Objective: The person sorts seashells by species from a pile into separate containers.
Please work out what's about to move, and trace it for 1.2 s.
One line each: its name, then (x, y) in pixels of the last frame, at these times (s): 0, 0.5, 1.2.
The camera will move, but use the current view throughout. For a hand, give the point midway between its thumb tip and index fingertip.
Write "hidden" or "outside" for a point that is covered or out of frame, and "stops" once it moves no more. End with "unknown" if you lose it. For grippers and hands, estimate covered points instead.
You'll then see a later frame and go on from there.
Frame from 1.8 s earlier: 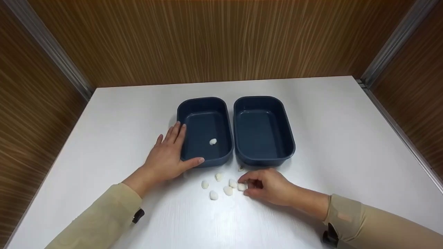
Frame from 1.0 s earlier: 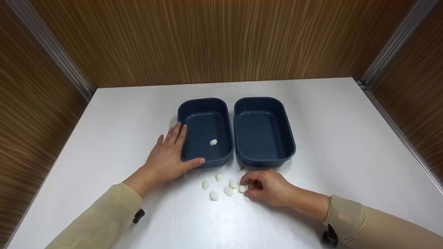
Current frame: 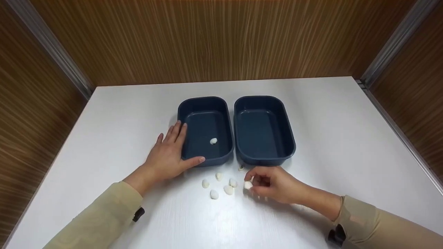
white seashell: (248, 185) (246, 169) (228, 130)
right hand: (252, 185) (250, 170) (234, 133)

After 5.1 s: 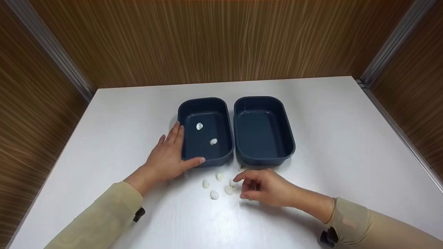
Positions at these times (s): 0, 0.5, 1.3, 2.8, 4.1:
white seashell: (233, 183) (233, 184) (234, 187) (238, 192) (224, 122)

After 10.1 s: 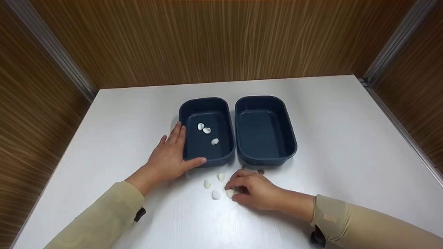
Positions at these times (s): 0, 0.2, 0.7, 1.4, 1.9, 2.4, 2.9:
white seashell: (230, 193) (230, 194) (230, 194) (231, 195) (232, 196) (223, 166) hidden
right hand: (233, 191) (233, 191) (234, 192) (235, 194) (236, 194) (226, 166) unknown

